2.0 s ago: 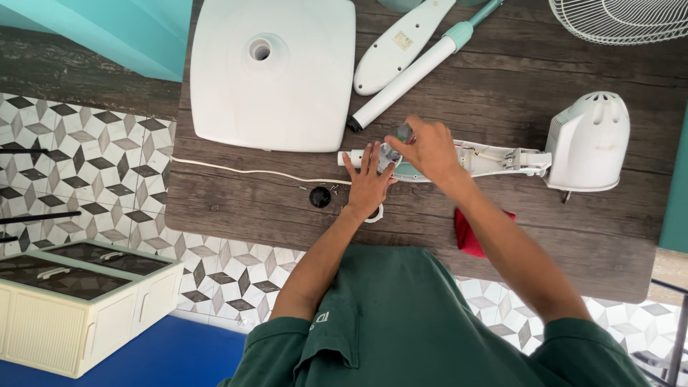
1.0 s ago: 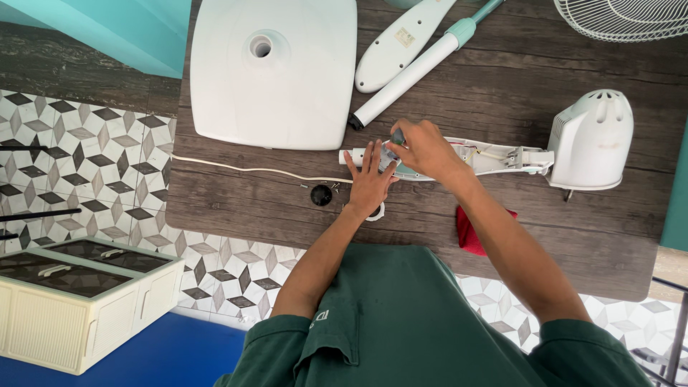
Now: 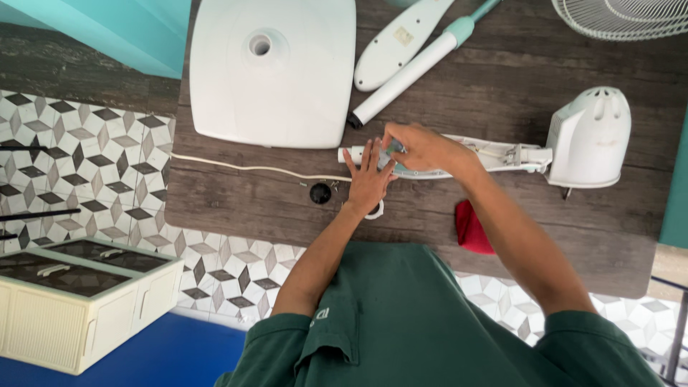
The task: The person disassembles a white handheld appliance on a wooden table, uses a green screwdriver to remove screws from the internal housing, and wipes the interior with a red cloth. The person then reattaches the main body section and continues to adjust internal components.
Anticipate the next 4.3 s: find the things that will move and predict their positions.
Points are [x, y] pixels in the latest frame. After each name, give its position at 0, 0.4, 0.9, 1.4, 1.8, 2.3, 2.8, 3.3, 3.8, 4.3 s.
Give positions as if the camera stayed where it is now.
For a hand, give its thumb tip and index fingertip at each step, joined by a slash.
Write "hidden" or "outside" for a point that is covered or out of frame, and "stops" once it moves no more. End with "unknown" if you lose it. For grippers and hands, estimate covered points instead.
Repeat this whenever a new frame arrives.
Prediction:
green-handled screwdriver: [393, 146] [398, 137] [390, 142] [390, 132] [386, 136] [390, 137] [387, 140] [394, 135] stops
right hand: [393, 156]/[389, 145] [387, 145]/[399, 124] [387, 150]/[384, 135] [377, 138]/[390, 116] [380, 143]/[384, 133] [388, 146]/[384, 136] [377, 151]/[382, 143] [383, 141]/[394, 125] [388, 148]/[383, 136] [387, 138]/[389, 122]

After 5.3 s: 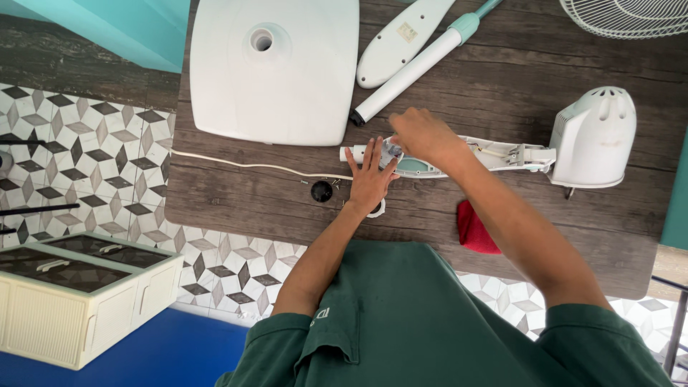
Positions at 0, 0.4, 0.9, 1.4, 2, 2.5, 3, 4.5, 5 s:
right hand: [392, 144]/[402, 131] [407, 144]/[396, 133] [381, 139]/[386, 121] [383, 136]/[403, 134] [399, 148]/[396, 133] [386, 155]/[396, 139] [388, 142]/[400, 130] [386, 150]/[389, 133] [396, 150]/[392, 135]

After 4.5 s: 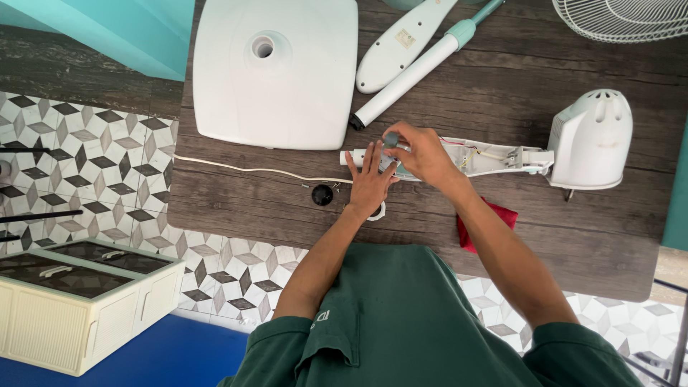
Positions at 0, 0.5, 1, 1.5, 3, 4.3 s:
right hand: [386, 151]/[388, 135] [395, 151]/[392, 137] [386, 147]/[390, 128] [394, 152]/[385, 141] [389, 147]/[395, 120] [391, 150]/[390, 117]

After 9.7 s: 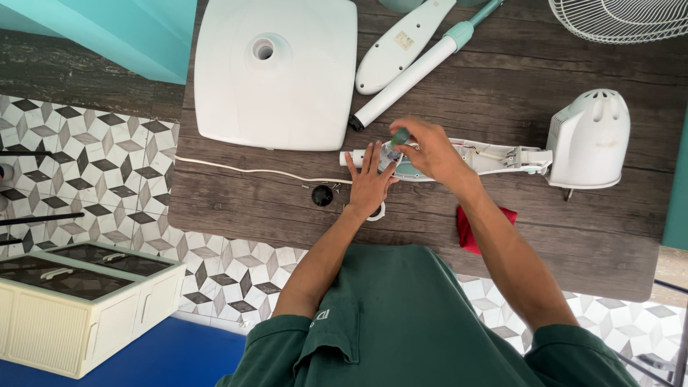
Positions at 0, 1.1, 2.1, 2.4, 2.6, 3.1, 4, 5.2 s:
right hand: [394, 149]/[391, 127] [397, 148]/[392, 132] [397, 148]/[394, 136] [392, 142]/[397, 133] [393, 142]/[404, 116] [401, 144]/[392, 128] [387, 147]/[387, 115] [395, 147]/[387, 129]

